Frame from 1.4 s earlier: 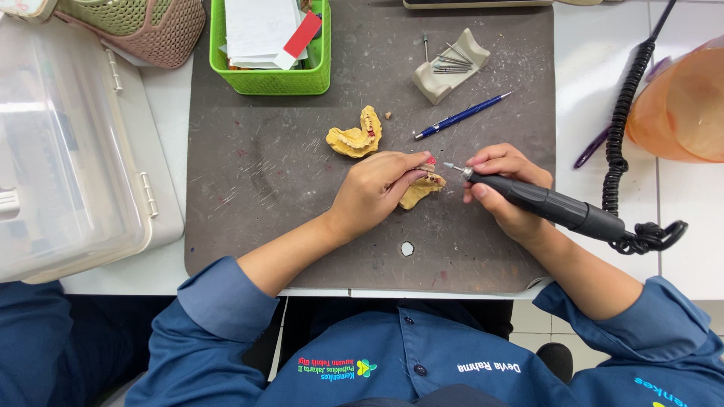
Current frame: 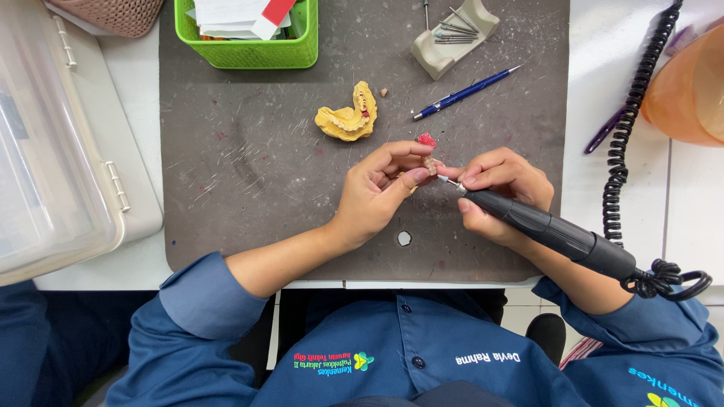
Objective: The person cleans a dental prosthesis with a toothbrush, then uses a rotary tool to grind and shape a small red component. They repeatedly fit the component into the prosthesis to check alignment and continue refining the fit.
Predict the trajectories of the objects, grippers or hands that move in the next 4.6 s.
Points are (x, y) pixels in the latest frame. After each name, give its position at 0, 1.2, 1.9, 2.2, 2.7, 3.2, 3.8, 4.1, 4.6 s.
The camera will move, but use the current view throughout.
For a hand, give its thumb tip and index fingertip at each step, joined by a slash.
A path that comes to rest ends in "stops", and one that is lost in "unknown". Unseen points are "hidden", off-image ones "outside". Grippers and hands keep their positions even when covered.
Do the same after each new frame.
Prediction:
black rotary handpiece: (547, 231) (549, 222) (549, 224) (553, 220) (551, 218) (551, 218) (560, 215) (551, 220) (548, 226)

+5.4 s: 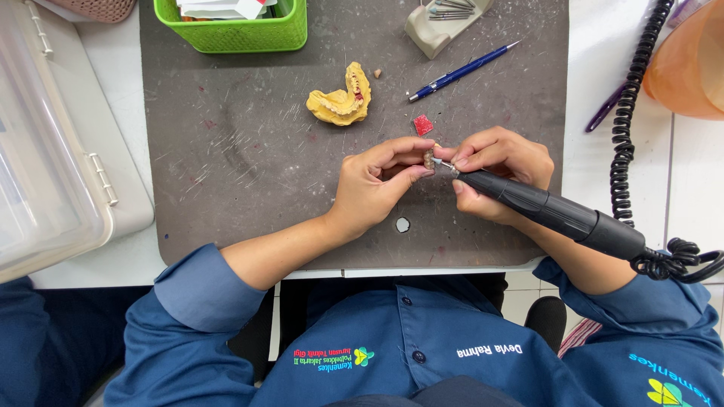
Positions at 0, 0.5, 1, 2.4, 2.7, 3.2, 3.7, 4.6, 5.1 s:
black rotary handpiece: (550, 210) (563, 196) (560, 198) (561, 202) (563, 203) (561, 196) (553, 201) (548, 205) (547, 211)
right hand: (452, 179)/(464, 167) (466, 177)/(478, 159) (461, 179)/(473, 163) (460, 179)/(472, 165) (461, 179)/(474, 165) (462, 176)/(474, 160) (455, 177)/(465, 159) stops

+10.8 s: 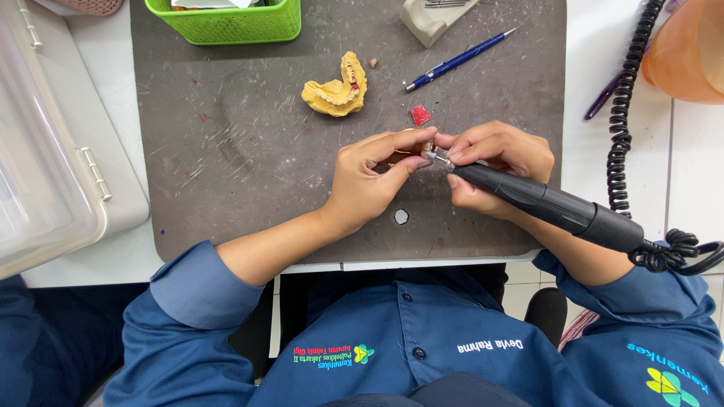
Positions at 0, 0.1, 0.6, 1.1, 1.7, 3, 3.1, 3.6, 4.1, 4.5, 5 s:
black rotary handpiece: (546, 203) (547, 204) (548, 203) (552, 201) (552, 202) (562, 189) (563, 189) (559, 192) (560, 195) (563, 189) (565, 191)
left hand: (422, 162)/(430, 131) (422, 161)/(431, 130) (422, 162)/(433, 131) (422, 163)/(433, 132) (422, 162)/(432, 130) (419, 154)/(433, 122) (416, 152)/(433, 122) (411, 152)/(407, 148) (426, 162)/(436, 124) (427, 169)/(442, 134) (427, 170)/(440, 137)
right hand: (447, 175)/(456, 159) (447, 174)/(457, 158) (447, 176)/(457, 160) (451, 179)/(461, 163) (453, 181)/(462, 165) (468, 167)/(477, 150) stops

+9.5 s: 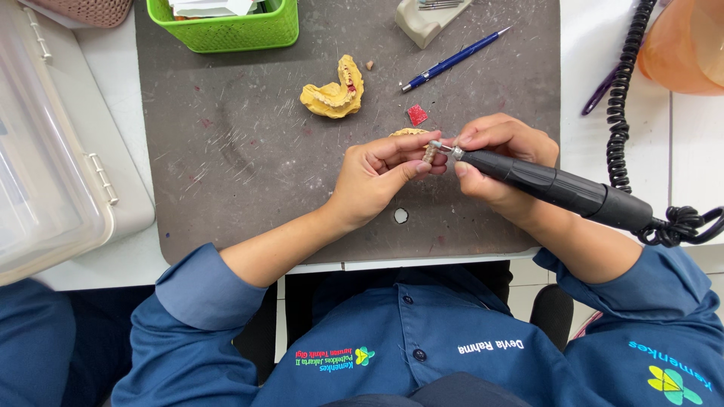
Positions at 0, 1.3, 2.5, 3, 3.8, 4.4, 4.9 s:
left hand: (421, 164)/(438, 135) (423, 169)/(432, 140) (422, 168)/(430, 141) stops

